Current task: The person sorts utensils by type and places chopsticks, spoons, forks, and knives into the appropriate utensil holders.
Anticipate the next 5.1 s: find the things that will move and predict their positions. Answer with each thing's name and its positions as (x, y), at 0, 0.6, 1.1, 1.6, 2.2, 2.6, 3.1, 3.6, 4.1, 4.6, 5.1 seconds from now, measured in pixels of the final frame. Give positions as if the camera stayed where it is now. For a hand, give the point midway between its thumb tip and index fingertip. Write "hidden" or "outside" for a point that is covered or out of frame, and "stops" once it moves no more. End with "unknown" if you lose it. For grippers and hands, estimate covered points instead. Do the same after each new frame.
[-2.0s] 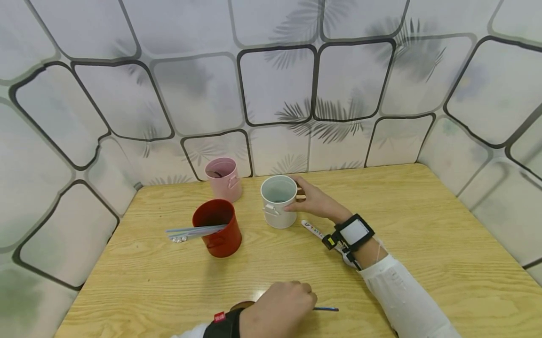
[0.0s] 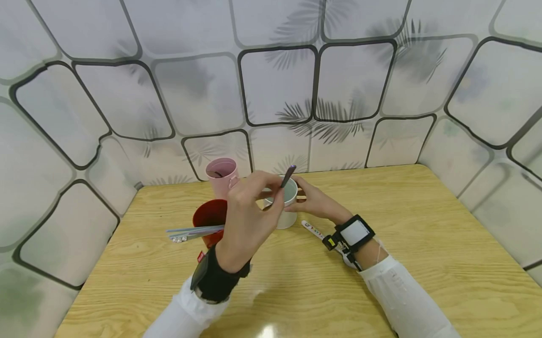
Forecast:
purple-handled spoon: (283, 184) (280, 175) (286, 191) (283, 200) stops
metal spoon with white patterned handle: (322, 237) (322, 237) (322, 237) (322, 237) (322, 237) (322, 237) (322, 237) (322, 237) (322, 237) (322, 237) (331, 245)
left hand: (284, 189) (282, 177) (289, 190) (287, 197) (281, 200) (279, 205) (286, 204) (304, 214) (312, 237) (318, 232) (322, 241)

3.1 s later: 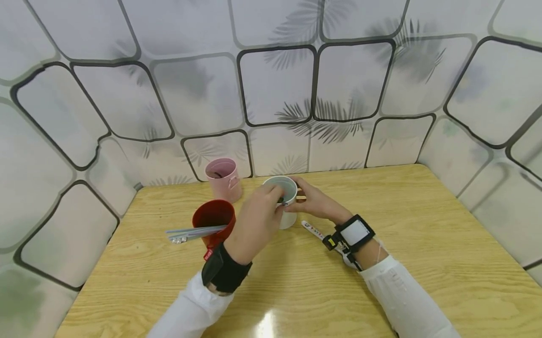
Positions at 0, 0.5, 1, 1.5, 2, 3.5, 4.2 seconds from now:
metal spoon with white patterned handle: (322, 237) (322, 237) (322, 237) (322, 237) (330, 245) (313, 263) (311, 250)
left hand: (285, 204) (303, 214) (311, 237) (318, 232) (322, 241) (298, 258) (293, 249)

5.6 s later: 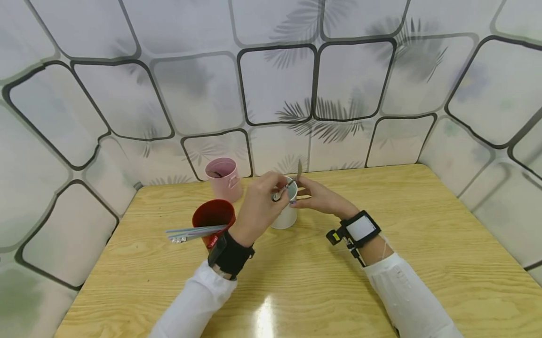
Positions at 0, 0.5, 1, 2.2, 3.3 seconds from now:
metal spoon with white patterned handle: (290, 183) (279, 190) (288, 190) (291, 195) (287, 197)
left hand: (287, 189) (283, 194) (284, 199) (286, 202) (293, 201)

